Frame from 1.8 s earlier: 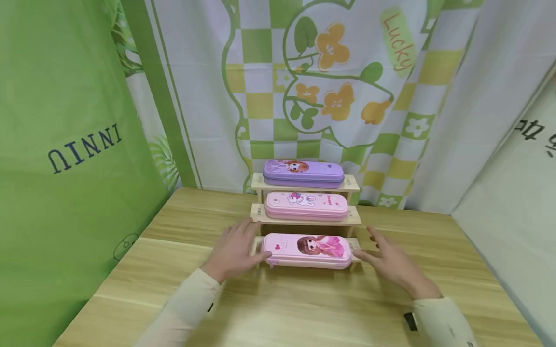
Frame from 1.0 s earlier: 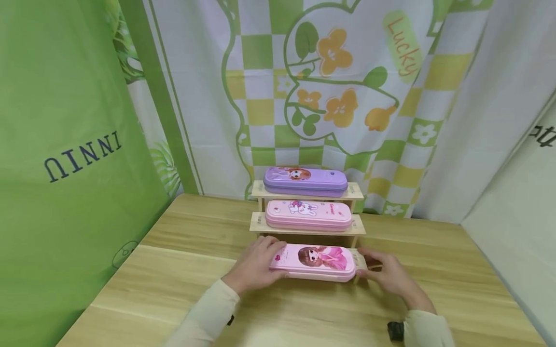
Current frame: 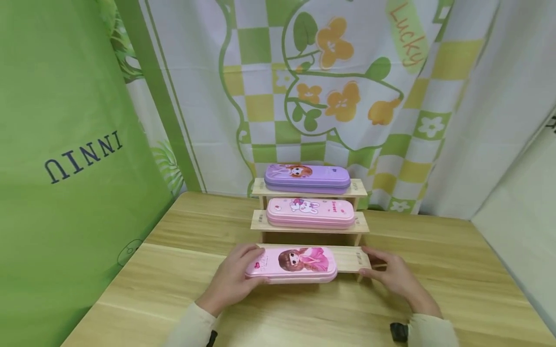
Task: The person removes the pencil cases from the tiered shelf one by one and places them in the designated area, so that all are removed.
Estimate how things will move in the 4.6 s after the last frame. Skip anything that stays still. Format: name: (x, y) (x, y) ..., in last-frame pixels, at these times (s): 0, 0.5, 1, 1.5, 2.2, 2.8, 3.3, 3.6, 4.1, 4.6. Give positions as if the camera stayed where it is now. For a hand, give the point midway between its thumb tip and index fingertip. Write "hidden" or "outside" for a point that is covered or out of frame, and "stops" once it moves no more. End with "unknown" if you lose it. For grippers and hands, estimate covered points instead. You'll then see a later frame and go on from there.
pink pencil case with girl picture: (291, 264) (240, 275) (204, 270) (215, 254) (232, 244) stops
left hand: (271, 263) (221, 280) (188, 282) (204, 264) (233, 253) (233, 244) (279, 213) (286, 209) (290, 208) (286, 210)

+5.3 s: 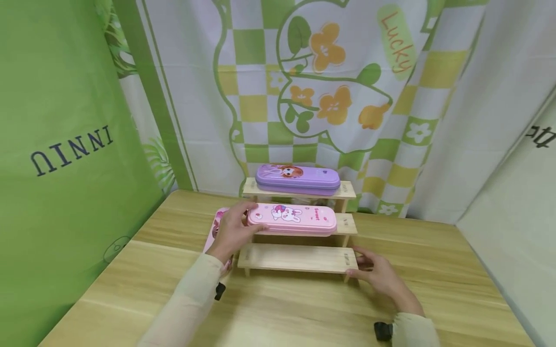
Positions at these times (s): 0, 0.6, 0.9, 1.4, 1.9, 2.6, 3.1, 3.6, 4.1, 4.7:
pink pencil case with bunny picture: (291, 219) (280, 224) (274, 227) (241, 232) (180, 239) (157, 257) (177, 250) (192, 241) (201, 236) (204, 233)
left hand: (266, 215) (256, 221) (249, 224) (214, 232) (152, 246) (136, 261) (165, 261) (183, 257) (197, 254) (199, 246)

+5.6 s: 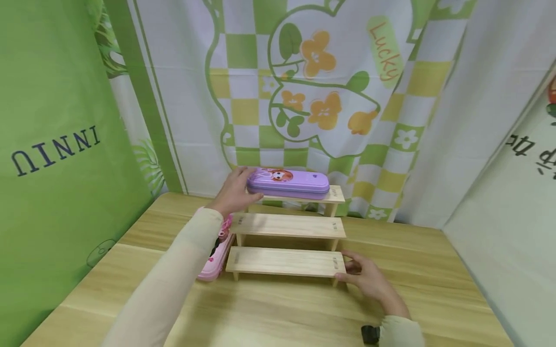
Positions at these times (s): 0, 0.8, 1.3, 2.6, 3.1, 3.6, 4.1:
purple pencil case: (288, 182) (289, 183) (285, 185) (163, 237) (129, 247) (140, 249) (159, 239)
left hand: (265, 182) (273, 179) (270, 181) (144, 246) (114, 259) (128, 256) (152, 248)

